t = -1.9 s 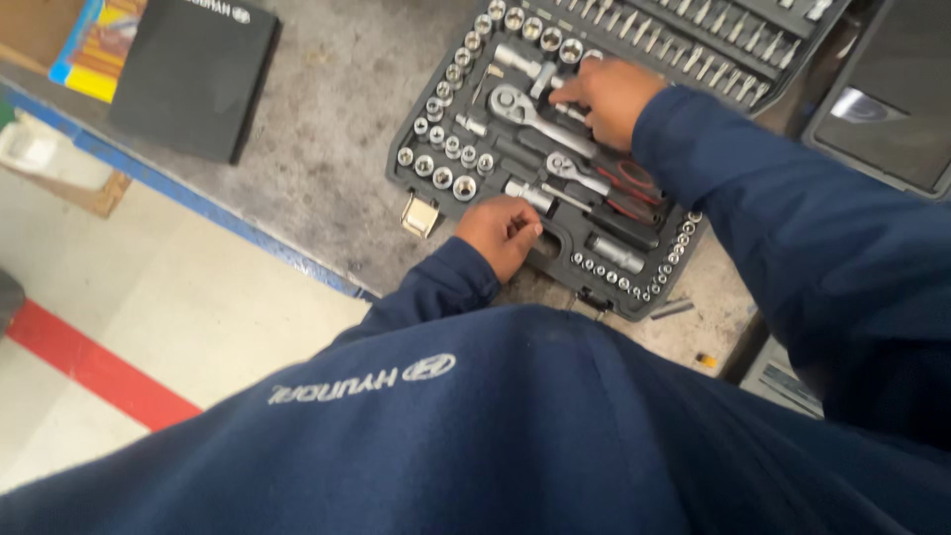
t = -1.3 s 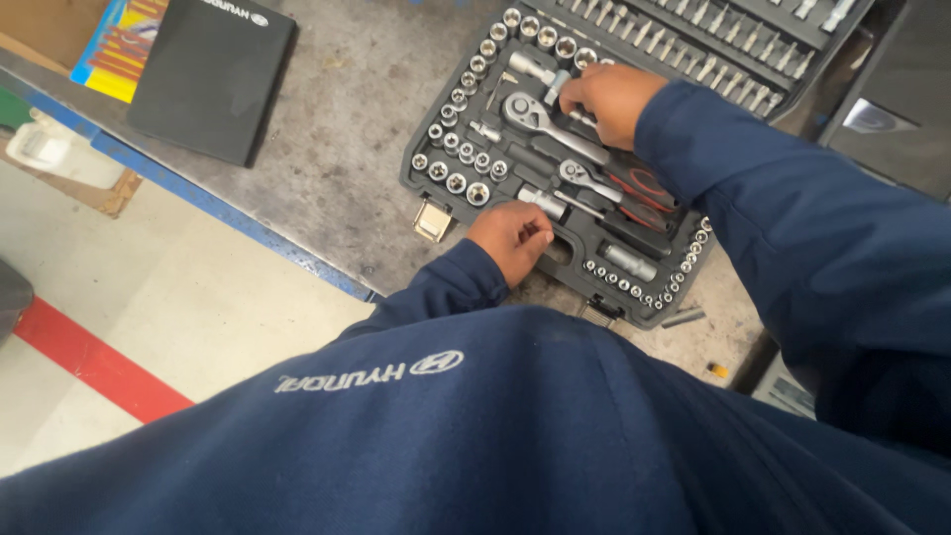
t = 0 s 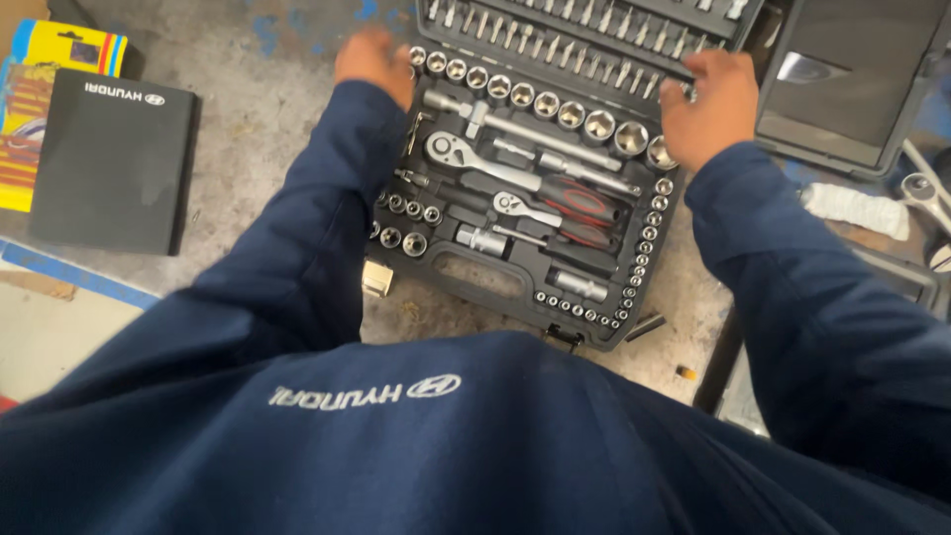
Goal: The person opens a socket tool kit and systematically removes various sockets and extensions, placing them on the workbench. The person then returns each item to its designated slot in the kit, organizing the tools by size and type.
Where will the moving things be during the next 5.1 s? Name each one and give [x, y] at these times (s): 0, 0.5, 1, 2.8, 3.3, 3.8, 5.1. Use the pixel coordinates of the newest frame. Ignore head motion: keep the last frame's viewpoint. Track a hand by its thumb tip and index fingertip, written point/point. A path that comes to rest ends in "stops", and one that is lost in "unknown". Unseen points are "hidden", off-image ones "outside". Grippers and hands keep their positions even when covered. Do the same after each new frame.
large chrome deep socket: hidden hidden hidden hidden outside outside [508, 22]
left hand: [410, 53]/[395, 56] [478, 8]/outside outside outside outside outside outside/[491, 11]
right hand: [668, 91]/[691, 70] [573, 41]/[576, 9] outside unknown

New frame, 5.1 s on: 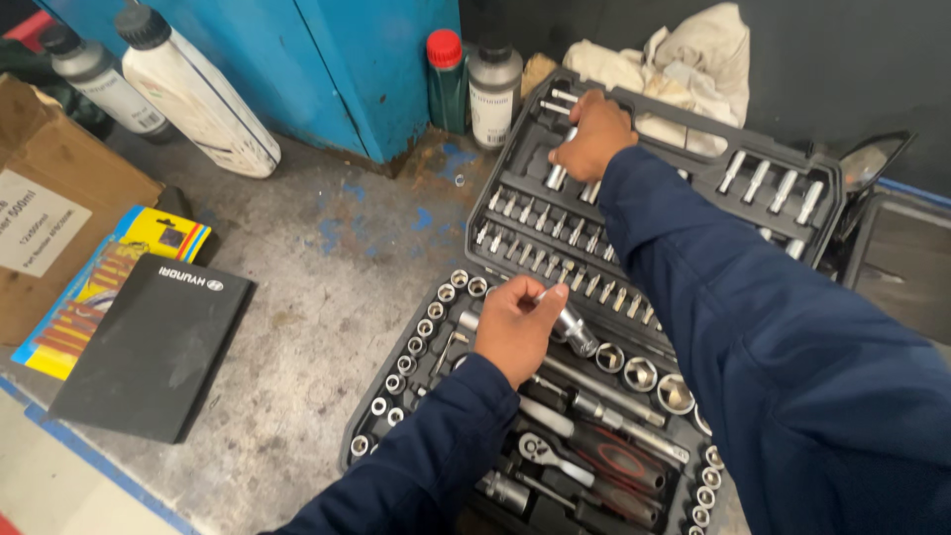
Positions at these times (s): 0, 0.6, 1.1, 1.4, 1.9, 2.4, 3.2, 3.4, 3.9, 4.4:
large chrome deep socket: [571, 328] [567, 341] [539, 366] [469, 350] [367, 293] [360, 286] hidden hidden hidden hidden
large chrome deep socket: [562, 168] [570, 154] [558, 170] [565, 183] [443, 259] [413, 274] hidden hidden hidden hidden
chrome deep socket: [590, 192] [590, 192] [590, 192] [590, 192] [590, 192] [590, 192] hidden hidden hidden [627, 129]
chrome deep socket: hidden hidden [610, 218] [610, 218] [610, 218] [610, 218] hidden hidden hidden [665, 158]
left hand: [561, 291]/[553, 314] [558, 300]/[547, 322] [528, 324]/[516, 346] [451, 316]/[446, 339] [387, 285]/[369, 297] [382, 292]/[366, 294] [624, 171]/[602, 157] [621, 173]/[603, 163] [617, 169]/[605, 156] [625, 152]/[623, 134]
right hand: [552, 161]/[578, 123] [554, 157]/[570, 130] [544, 195]/[542, 168] [550, 202]/[545, 177] [425, 273]/[419, 248] [406, 302]/[393, 271] [630, 171]/[673, 160] [631, 175]/[672, 168] [635, 171]/[664, 175] [640, 164]/[666, 172]

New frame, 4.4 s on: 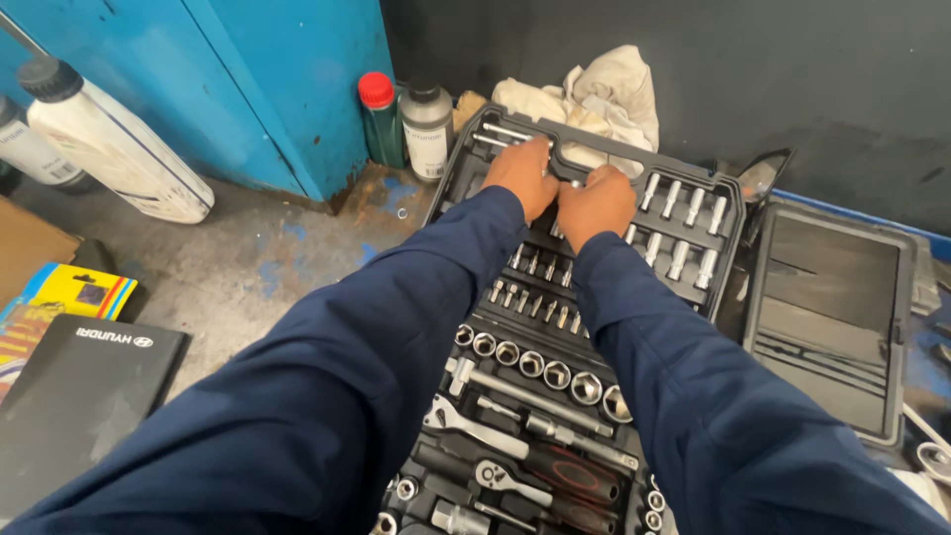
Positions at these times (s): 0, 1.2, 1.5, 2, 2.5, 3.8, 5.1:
chrome deep socket: [544, 160] [253, 240] [257, 288] [283, 317] [308, 312] [349, 321] [349, 321]
chrome deep socket: [575, 184] [553, 221] [548, 209] [351, 288] [344, 307] [385, 298] [385, 298]
left hand: [546, 181]/[543, 164] [297, 216]/[256, 224] [303, 281]/[266, 276] [314, 307]/[286, 303] [328, 317]/[307, 312] [597, 246]/[582, 224] [615, 222]/[595, 194]
right hand: [561, 190]/[584, 196] [545, 221]/[560, 231] [536, 213]/[550, 224] [356, 295]/[338, 275] [351, 325]/[333, 310] [662, 258]/[668, 237] [644, 231]/[661, 231]

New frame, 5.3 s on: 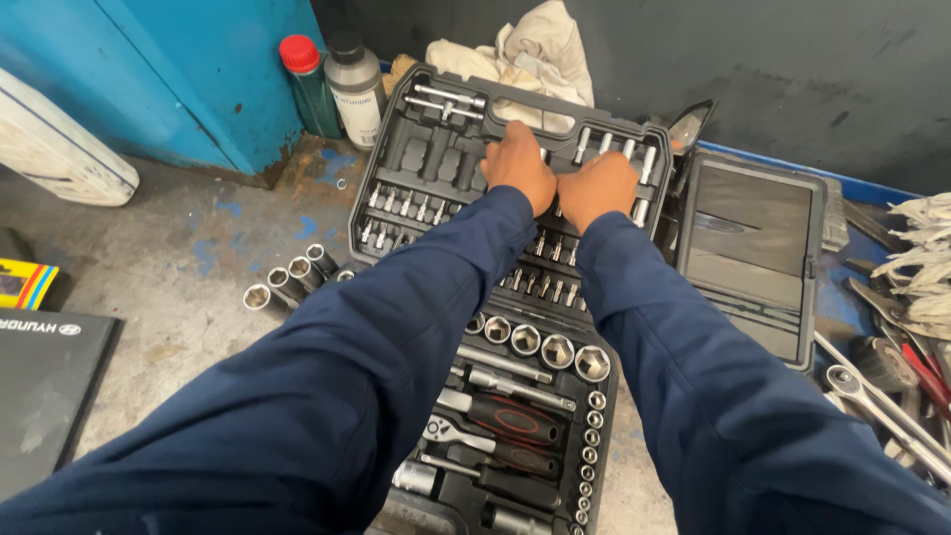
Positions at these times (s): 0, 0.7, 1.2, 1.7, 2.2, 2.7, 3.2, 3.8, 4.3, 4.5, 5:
chrome deep socket: hidden hidden [546, 193] [473, 212] [438, 267] [312, 323] [278, 351] [263, 351] [273, 341] [273, 352] [223, 345]
slim chrome deep socket: hidden hidden hidden hidden hidden [576, 201] hidden hidden hidden hidden [412, 210]
left hand: [540, 168]/[521, 141] [553, 161]/[537, 136] [544, 200]/[544, 182] [494, 214]/[479, 196] [455, 276]/[438, 257] [309, 346]/[287, 330] [285, 363]/[260, 347] [269, 354]/[244, 343] [285, 355]/[262, 342] [287, 361]/[262, 348] [242, 348]/[217, 340]
right hand: [568, 180]/[586, 180] [581, 171]/[583, 181] [565, 179]/[585, 181] [556, 194]/[584, 186] [549, 185]/[575, 185] [566, 196]/[574, 192] [538, 197]/[559, 190] [521, 199]/[527, 197] [540, 244]/[557, 237] [542, 239]/[550, 230] [398, 231]/[401, 210]

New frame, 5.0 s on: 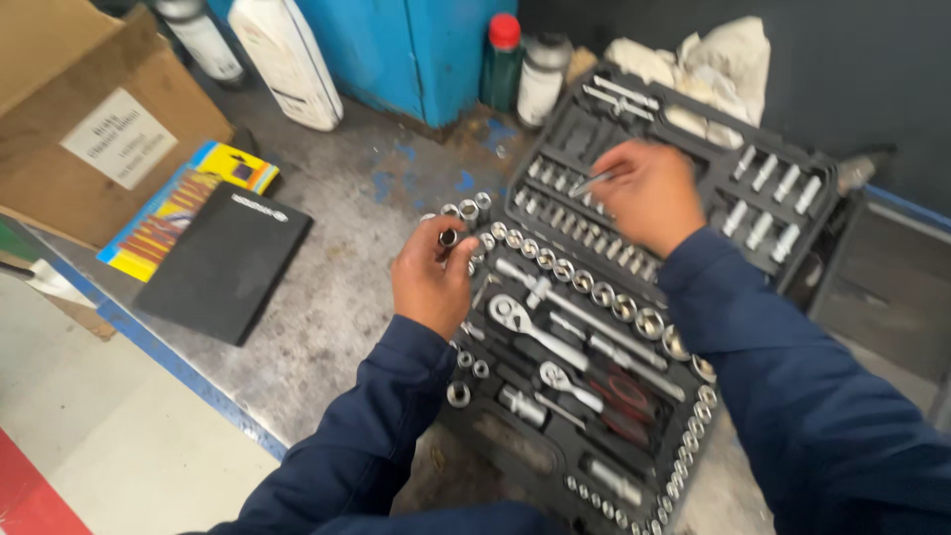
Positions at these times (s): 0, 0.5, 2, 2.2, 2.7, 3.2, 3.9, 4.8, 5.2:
chrome deep socket: [447, 238] [467, 170] hidden hidden [463, 204] stops
slim chrome deep socket: [591, 181] [498, 189] hidden hidden hidden hidden hidden hidden hidden
slim chrome deep socket: [734, 217] [734, 217] [734, 217] [734, 217] [771, 233] hidden hidden [491, 202] [422, 185]
slim chrome deep socket: [759, 230] [759, 230] [759, 230] [759, 230] [801, 246] [817, 237] [814, 237] [600, 192] [495, 186]
left hand: [474, 240]/[460, 227] [472, 173]/[472, 162] [681, 238]/[669, 233] [762, 252]/[771, 225] [779, 242]/[811, 216] [788, 229]/[810, 200] [765, 243]/[803, 218] [537, 205]/[526, 211] [436, 191]/[432, 185]
right hand: [601, 187]/[607, 171] [506, 188]/[497, 179] [825, 247]/[832, 236] [809, 256]/[825, 238] [823, 250]/[839, 235] [827, 249]/[848, 245] [826, 235]/[848, 234] [626, 188]/[630, 167] [503, 173]/[501, 169]

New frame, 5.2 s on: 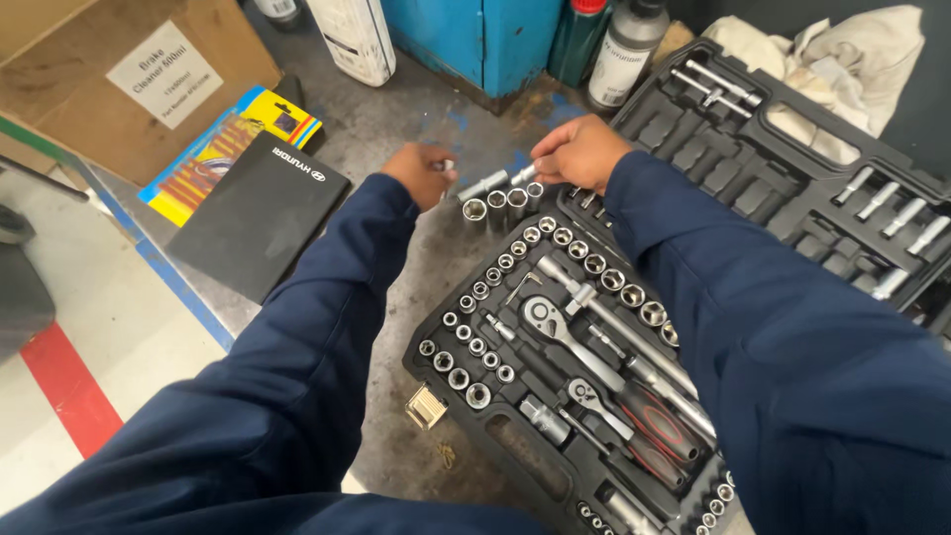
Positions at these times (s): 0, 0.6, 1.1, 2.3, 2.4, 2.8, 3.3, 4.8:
large chrome deep socket: [475, 215] [475, 215] [475, 215] [475, 215] [475, 215] [475, 215] [479, 224] [546, 334]
chrome deep socket: [496, 207] [496, 207] [496, 207] [496, 207] [496, 207] [496, 207] [496, 207] outside
slim chrome deep socket: [443, 165] [491, 188] hidden hidden hidden hidden hidden hidden
slim chrome deep socket: [890, 282] [890, 282] hidden [950, 322] [873, 288] [575, 154] [506, 194] hidden
left hand: [456, 178]/[453, 170] [475, 190]/[479, 190] [492, 174]/[498, 173] [467, 508]/[459, 493] [410, 490]/[401, 481] [409, 356]/[404, 351] [465, 229]/[448, 199] [533, 457]/[533, 396]
right hand: [534, 165]/[533, 160] [520, 162]/[517, 160] [809, 253]/[812, 248] [925, 332]/outside [913, 309]/outside [581, 189]/[578, 171] [509, 164]/[512, 166] outside

